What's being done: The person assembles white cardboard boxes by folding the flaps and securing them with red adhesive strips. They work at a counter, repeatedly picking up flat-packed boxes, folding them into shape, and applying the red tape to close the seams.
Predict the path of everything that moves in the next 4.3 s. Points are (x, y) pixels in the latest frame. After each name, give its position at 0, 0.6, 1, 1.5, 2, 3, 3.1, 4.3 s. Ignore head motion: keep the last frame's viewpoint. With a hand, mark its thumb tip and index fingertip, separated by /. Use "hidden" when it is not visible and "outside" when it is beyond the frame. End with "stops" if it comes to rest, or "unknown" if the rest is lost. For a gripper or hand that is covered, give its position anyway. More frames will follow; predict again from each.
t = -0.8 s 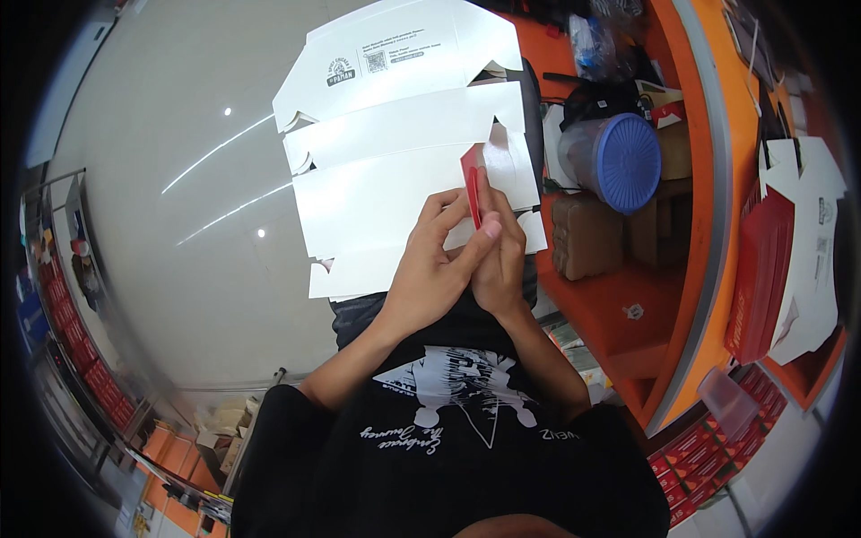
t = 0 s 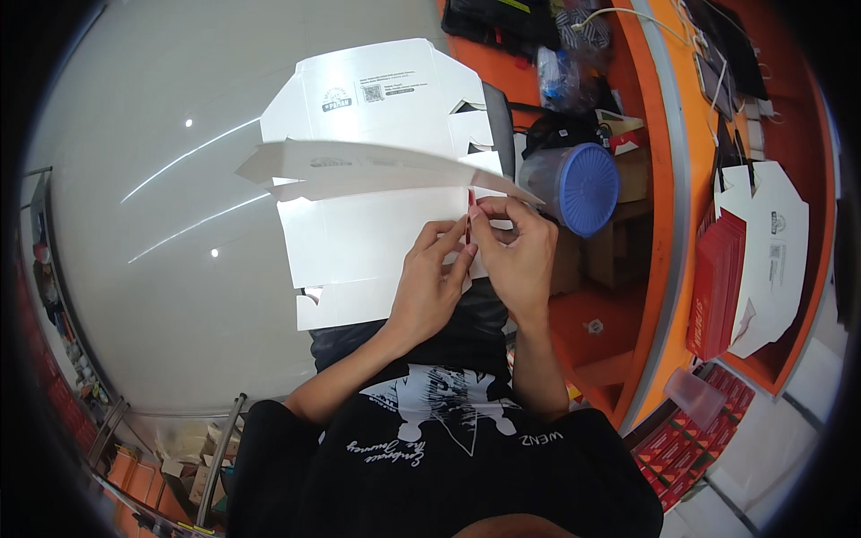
white and red cardboard box blank: (381, 202) (385, 202) (370, 193) (388, 174) (789, 221) (760, 259) stops
white and red cardboard box blank: (374, 110) (374, 110) (374, 110) (374, 110) (374, 110) (374, 110) (374, 110) (393, 157)
left hand: (475, 247)/(472, 218) (459, 244)/(465, 223) (460, 253)/(456, 230) (468, 257)/(468, 208) (468, 228)/(472, 216) (439, 201)/(442, 201) (437, 200)/(441, 200) (455, 185)/(465, 192)
right hand: (480, 209)/(480, 206) (466, 221)/(465, 213) (453, 218)/(462, 218) (482, 205)/(484, 205) (784, 300)/(784, 301) (549, 253)/(560, 221) (515, 235)/(541, 208) (483, 258)/(491, 241)

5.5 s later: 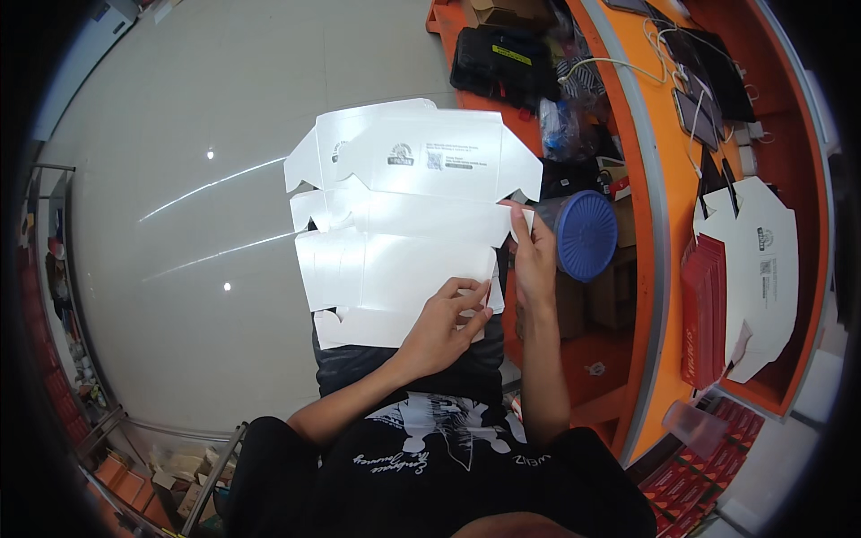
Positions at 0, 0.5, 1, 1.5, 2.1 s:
white and red cardboard box blank: (421, 226) (400, 233) (388, 230) (474, 189) (746, 269)
left hand: (490, 310)/(493, 292) (480, 280)/(479, 264) (466, 276)/(471, 262) (481, 332)/(482, 274) (451, 259)/(455, 245)
right hand: (514, 214)/(499, 204) (481, 234)/(483, 228) (469, 247)/(469, 244) (545, 223)/(545, 222) (734, 330)/(742, 327)

